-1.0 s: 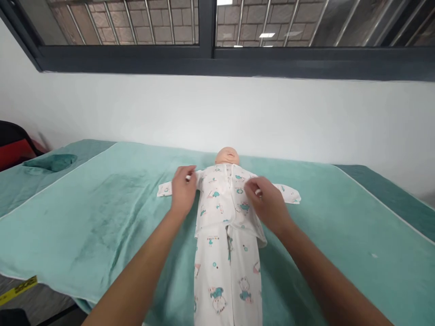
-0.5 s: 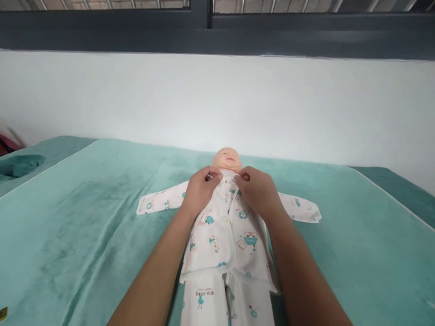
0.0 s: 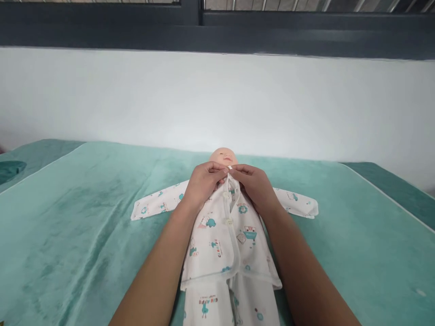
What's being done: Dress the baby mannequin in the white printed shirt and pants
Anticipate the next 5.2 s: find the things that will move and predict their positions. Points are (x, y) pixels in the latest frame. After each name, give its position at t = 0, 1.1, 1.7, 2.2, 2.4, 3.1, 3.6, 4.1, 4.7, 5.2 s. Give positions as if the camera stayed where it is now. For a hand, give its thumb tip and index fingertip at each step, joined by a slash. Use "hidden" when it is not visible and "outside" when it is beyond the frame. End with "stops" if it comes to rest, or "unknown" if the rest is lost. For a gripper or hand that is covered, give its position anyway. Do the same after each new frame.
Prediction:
left hand: (230, 172)/(229, 174) (224, 183)/(224, 171) (220, 177)/(232, 175) (216, 178)/(224, 180) (218, 178)/(224, 180) (229, 197)/(224, 201) (230, 192)/(227, 197) (231, 194)/(225, 198) (227, 200)/(226, 193) (224, 199)/(226, 193)
right hand: (230, 173)/(228, 174) (227, 186)/(227, 174) (231, 176)/(231, 179) (235, 183)/(233, 190) (235, 185)/(235, 194) (231, 195)/(241, 206) (231, 192)/(237, 204) (234, 194)/(235, 202) (229, 206)/(230, 200) (231, 207)/(232, 197)

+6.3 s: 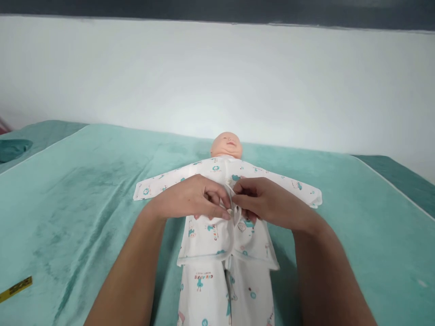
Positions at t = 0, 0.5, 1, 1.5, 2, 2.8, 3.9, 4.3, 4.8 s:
left hand: (230, 213)/(229, 213) (231, 215)/(222, 225) (229, 213)/(223, 216) (228, 208)/(228, 210) (235, 209)/(228, 206) (230, 215)/(227, 204) (222, 212)/(227, 201) (226, 208)/(228, 199) (231, 193)/(229, 193)
right hand: (236, 202)/(243, 210) (233, 209)/(243, 218) (232, 214)/(240, 217) (233, 208)/(237, 215) (233, 204)/(238, 214) (232, 222)/(233, 210) (231, 222)/(232, 208) (231, 207)/(234, 203) (239, 194)/(233, 197)

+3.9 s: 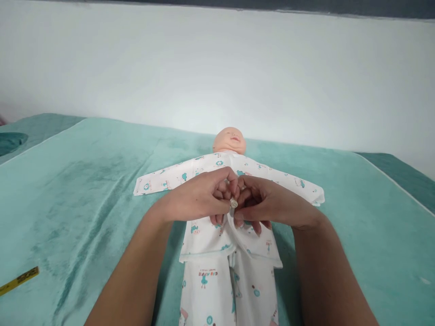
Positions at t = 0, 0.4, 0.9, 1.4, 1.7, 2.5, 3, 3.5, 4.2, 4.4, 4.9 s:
left hand: (226, 208)/(232, 197) (231, 205)/(233, 195) (236, 189)/(233, 189) (234, 184)/(237, 186) (231, 181)/(235, 187) (218, 167)/(220, 179) (215, 164)/(221, 173) (223, 164)/(229, 171) (231, 166)/(235, 173) (231, 166)/(237, 172) (225, 167)/(232, 173)
right hand: (236, 219)/(236, 204) (236, 204)/(239, 200) (245, 191)/(238, 193) (252, 183)/(234, 179) (251, 187)/(230, 179) (238, 181)/(223, 163) (238, 182)/(219, 163) (240, 177)/(224, 162) (250, 175)/(236, 163) (251, 175)/(239, 162) (242, 179)/(229, 166)

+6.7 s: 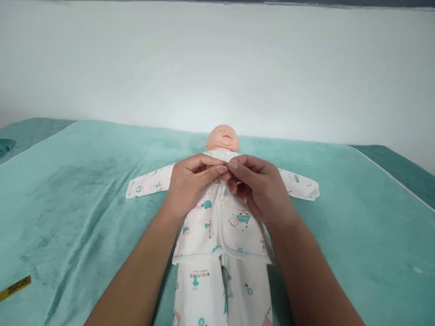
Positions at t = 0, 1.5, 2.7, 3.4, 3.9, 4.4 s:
right hand: (230, 159)/(228, 175) (228, 172)/(231, 181) (231, 164)/(230, 179) stops

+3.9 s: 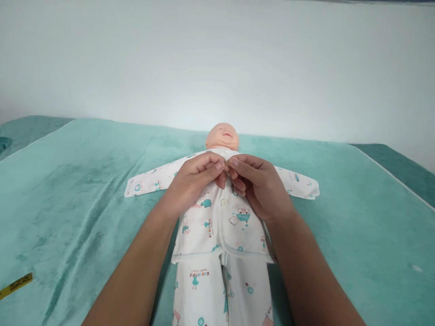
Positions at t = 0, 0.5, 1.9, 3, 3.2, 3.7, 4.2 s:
left hand: (226, 162)/(229, 174) (226, 167)/(226, 174) (218, 162)/(227, 154) (168, 222)/(165, 197) (149, 201)/(142, 180) (133, 211)/(137, 195) outside
right hand: (230, 160)/(234, 177) (229, 161)/(232, 172) (232, 162)/(222, 156) (286, 248)/(289, 214) (301, 206)/(314, 188) (291, 213)/(298, 194) outside

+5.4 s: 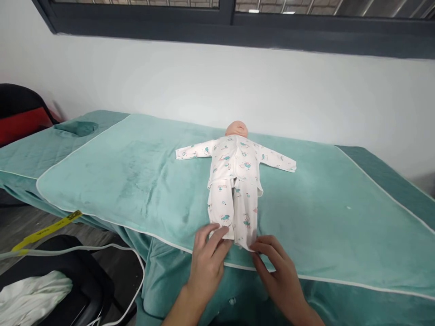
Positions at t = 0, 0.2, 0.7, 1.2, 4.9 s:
white printed baby pants: (233, 210) (233, 209) (232, 209) (232, 207) (236, 194)
crumpled white cloth bundle: (34, 297) (34, 297) (34, 297) (34, 297) (300, 153)
left hand: (223, 245)/(234, 244) (225, 242)/(236, 239) (222, 240)/(232, 237) (226, 171)/(222, 161) (203, 260)/(202, 244)
right hand: (255, 253)/(249, 252) (252, 251)/(248, 251) (259, 247)/(255, 245) (255, 165)/(252, 164) (301, 166)/(307, 150)

